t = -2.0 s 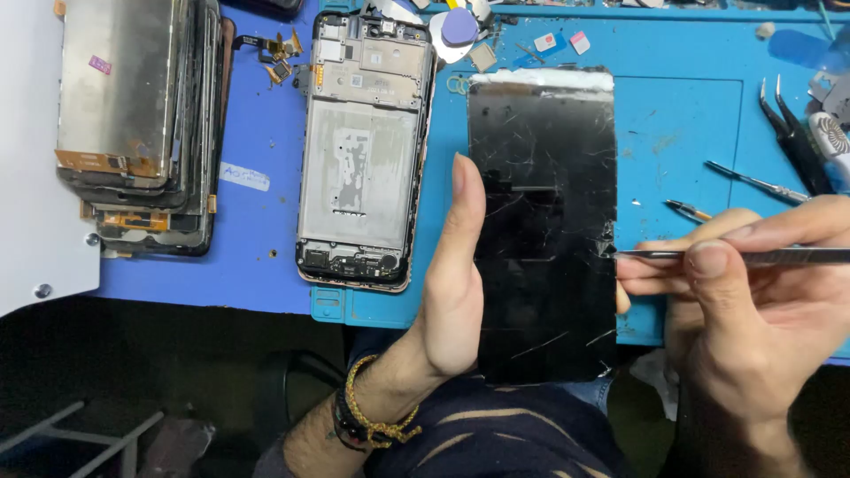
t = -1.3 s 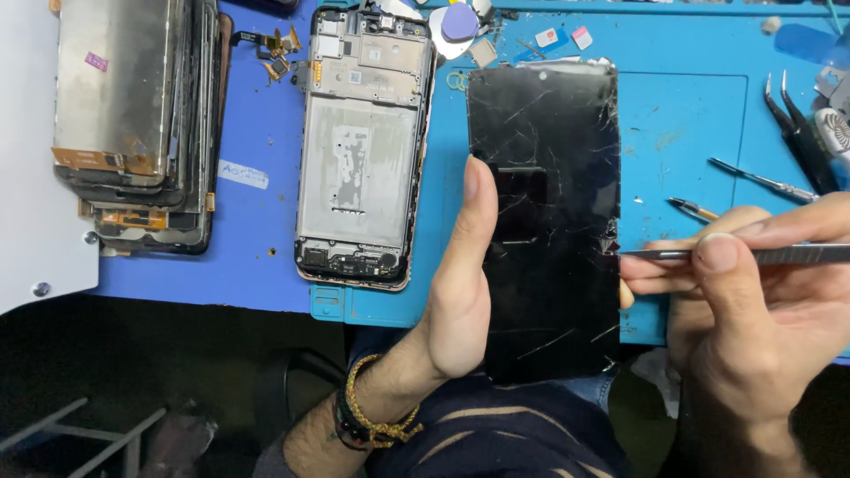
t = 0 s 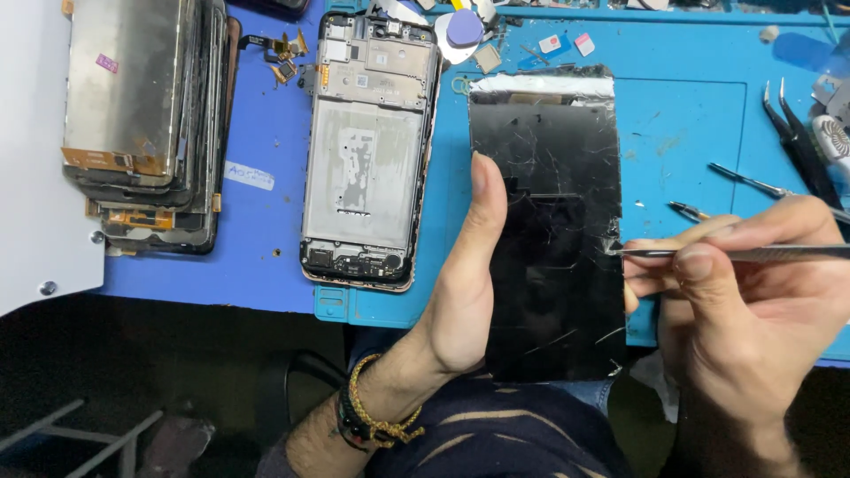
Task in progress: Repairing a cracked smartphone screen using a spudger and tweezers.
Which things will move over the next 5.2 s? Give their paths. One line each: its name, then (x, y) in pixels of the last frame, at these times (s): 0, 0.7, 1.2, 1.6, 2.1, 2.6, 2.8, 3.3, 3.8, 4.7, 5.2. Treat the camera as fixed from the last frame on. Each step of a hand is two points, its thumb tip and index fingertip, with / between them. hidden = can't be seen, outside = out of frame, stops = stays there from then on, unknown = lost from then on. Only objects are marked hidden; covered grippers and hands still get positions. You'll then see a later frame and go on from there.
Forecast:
cracked black phone screen: (551, 228) (553, 213) (547, 220) (529, 220) (525, 221) (538, 237) (541, 238) (543, 244) (548, 236) (552, 246) (540, 243)
metal scalpel with flat handle: (780, 252) (765, 286) (796, 212) (788, 323) (734, 356) outside (816, 249) (788, 277) (777, 268) (767, 255) (788, 265)
left hand: (468, 159)/(630, 207) (520, 223)/(592, 234) (457, 161)/(569, 177) (439, 147)/(594, 198) (421, 155)/(508, 124) (437, 143)/(616, 172) (443, 162)/(603, 230) (440, 191)/(587, 247) (446, 195)/(526, 232) (456, 193)/(496, 189) (437, 196)/(470, 153)
right hand: (696, 240)/(721, 250) (691, 256)/(729, 257) (726, 208)/(730, 220) (661, 229)/(687, 222) (638, 280)/(633, 220) (790, 280)/(789, 262) (721, 236)/(731, 229) (729, 255)/(749, 268) (721, 252)/(739, 264) (716, 254)/(728, 264) (744, 259)/(758, 263)

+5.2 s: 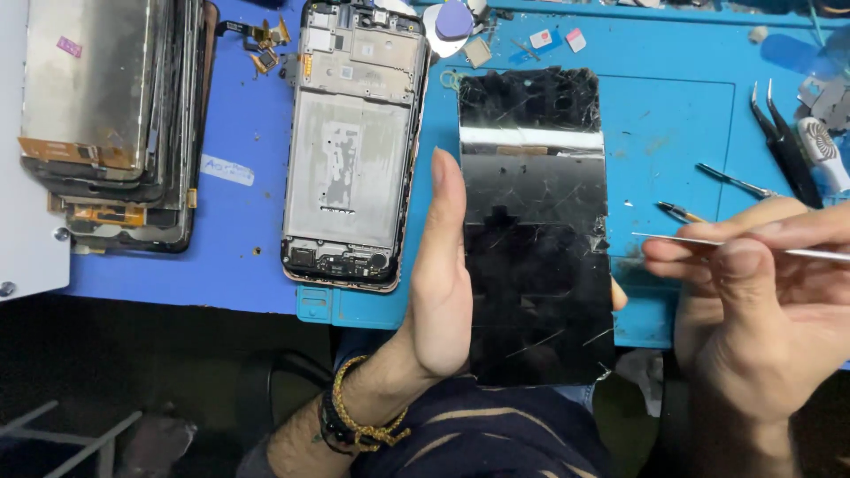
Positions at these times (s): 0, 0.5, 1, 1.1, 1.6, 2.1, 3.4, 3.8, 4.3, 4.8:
metal scalpel with flat handle: (790, 252) (799, 269) (790, 271) (773, 292) (741, 334) (670, 352) (683, 348) (709, 356) (679, 355) (686, 360)
left hand: (429, 174)/(464, 128) (433, 172)/(471, 136) (402, 143)/(423, 133) (399, 142)/(421, 133) (438, 156)/(485, 144) (450, 154)/(497, 154) (448, 162)/(501, 153) (443, 156)/(482, 137) (442, 161)/(466, 127) (449, 169)/(483, 120)
right hand: (746, 245)/(758, 250) (788, 276)/(776, 263) (756, 269)/(774, 262) (747, 290)/(767, 286) (683, 297)/(678, 288) (635, 367)/(654, 314) (640, 344)/(650, 300) (696, 360)/(693, 324) (651, 357)/(659, 316) (662, 355)/(651, 327)

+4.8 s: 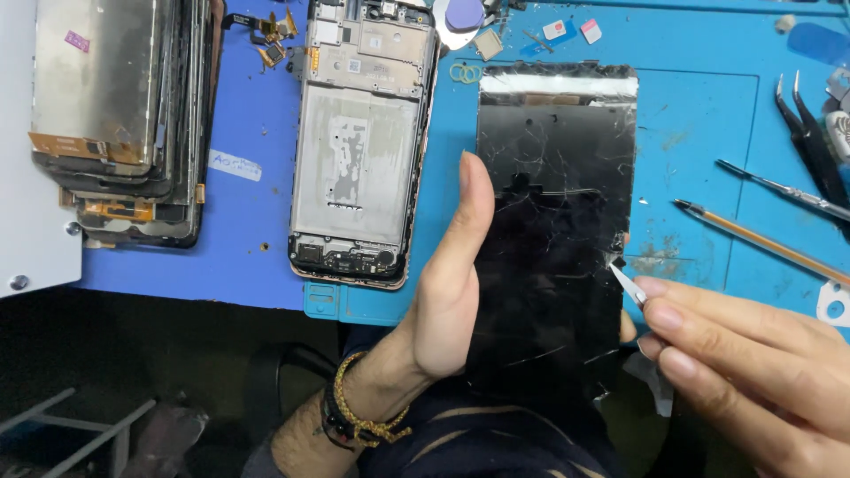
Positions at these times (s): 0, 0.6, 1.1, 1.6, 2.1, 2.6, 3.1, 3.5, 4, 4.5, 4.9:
cracked black phone screen: (551, 234) (554, 245) (529, 218) (540, 227) (537, 224) (543, 219) (547, 218) (541, 221) (550, 213) (516, 210) (516, 211)
metal scalpel with flat handle: (697, 365) (693, 377) (814, 284) (777, 275) (775, 268) (770, 276) (764, 278) (764, 273) (831, 273) (716, 327) (757, 367)
left hand: (459, 173)/(493, 123) (483, 153)/(613, 172) (438, 172)/(601, 246) (467, 203)/(580, 199) (524, 265)/(568, 208) (507, 188)/(562, 116) (558, 196)/(589, 102) (568, 209)/(583, 100) (550, 179)/(601, 97) (463, 160)/(551, 102) (479, 159)/(558, 95)
right hand: (673, 359)/(662, 331) (671, 361)/(674, 359) (780, 281)/(793, 259) (718, 257)/(756, 273) (712, 256)/(744, 281) (711, 244)/(738, 268) (704, 238)/(732, 283) (704, 228)/(732, 271) (777, 230)/(804, 251) (671, 281)/(692, 261) (689, 325)/(698, 294)

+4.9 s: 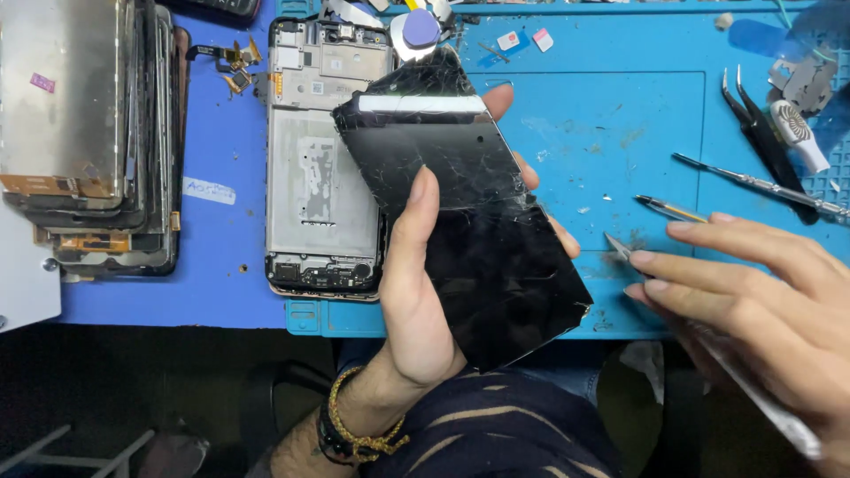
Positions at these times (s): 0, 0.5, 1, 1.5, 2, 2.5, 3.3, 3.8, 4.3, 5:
cracked black phone screen: (464, 210) (489, 217) (490, 234) (493, 229) (494, 231) (499, 232) (498, 235) (511, 236) (494, 227) (494, 228)
metal scalpel with flat handle: (711, 341) (773, 240) (712, 290) (717, 319) (709, 293) (715, 260) (712, 260) (706, 276) (754, 297) (725, 283)
left hand: (417, 163)/(495, 102) (393, 164)/(530, 132) (436, 177)/(528, 123) (517, 258)/(528, 152) (533, 229)/(533, 142) (534, 234)/(527, 132) (513, 212)/(559, 148) (515, 217)/(576, 178) (468, 181)/(568, 158) (518, 226)/(561, 161)
right hand: (648, 307)/(650, 277) (729, 227)/(751, 231) (663, 248)/(701, 265) (657, 259)/(714, 271) (658, 235)/(707, 253) (655, 229)/(693, 266) (654, 232)/(685, 262) (642, 244)/(696, 244) (710, 258)/(733, 261) (673, 252)/(709, 266)

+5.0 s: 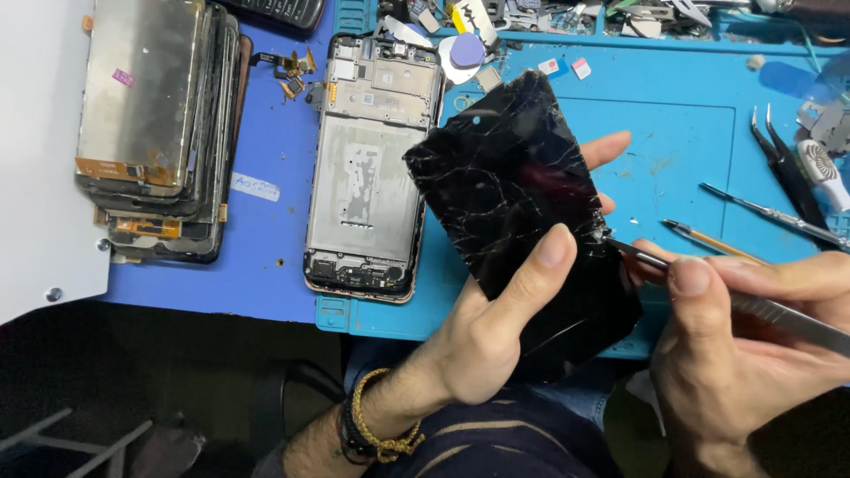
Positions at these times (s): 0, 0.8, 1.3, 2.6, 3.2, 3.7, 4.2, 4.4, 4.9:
cracked black phone screen: (529, 234) (535, 241) (538, 241) (536, 238) (540, 238) (539, 237) (529, 238) (533, 237) (543, 243)
metal scalpel with flat handle: (746, 304) (748, 274) (738, 272) (758, 295) (752, 277) (756, 292) (716, 342) (720, 347) (726, 351)
left hand: (557, 231)/(595, 174) (516, 201)/(602, 149) (469, 187)/(609, 160) (471, 197)/(608, 160) (497, 220)/(623, 173) (457, 171)/(606, 171) (441, 172)/(592, 162) (436, 169)/(596, 178) (435, 171)/(610, 201)
right hand: (696, 271)/(730, 286) (690, 246)/(718, 278) (677, 246)/(701, 276) (690, 265)/(726, 287) (687, 260)/(712, 285) (703, 260)/(723, 266) (669, 314)/(675, 294) (679, 331)/(662, 300) (683, 339)/(676, 309)

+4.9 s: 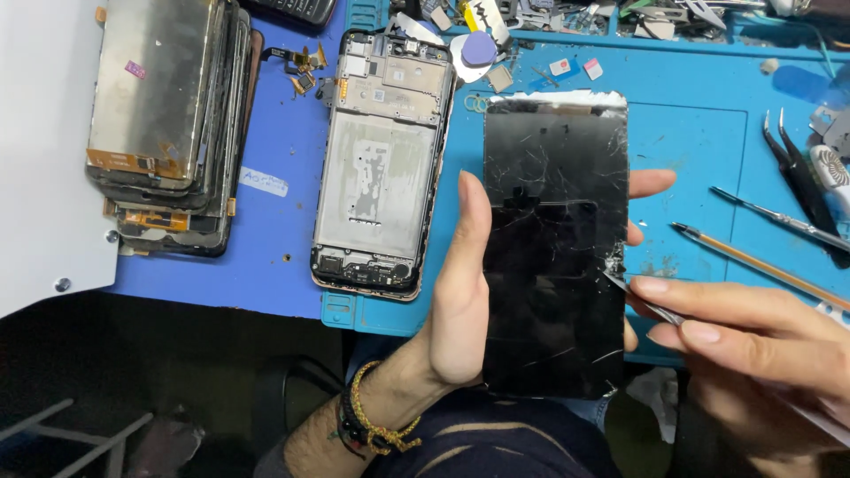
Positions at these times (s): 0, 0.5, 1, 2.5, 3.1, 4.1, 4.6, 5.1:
metal scalpel with flat handle: (733, 358) (731, 361) (734, 361) (706, 360) (684, 362) (684, 368) (697, 357) (726, 359)
left hand: (447, 171)/(622, 206) (443, 172)/(614, 209) (451, 167)/(617, 211) (475, 172)/(625, 187) (477, 181)/(607, 194) (483, 188)/(606, 171) (474, 182)/(601, 179) (495, 186)/(606, 170)
right hand: (690, 346)/(684, 316) (692, 355)/(685, 316) (699, 342)/(669, 305) (668, 353)/(681, 307) (652, 347)/(659, 307) (636, 342)/(656, 311) (624, 304)/(656, 299) (651, 296)/(679, 297)

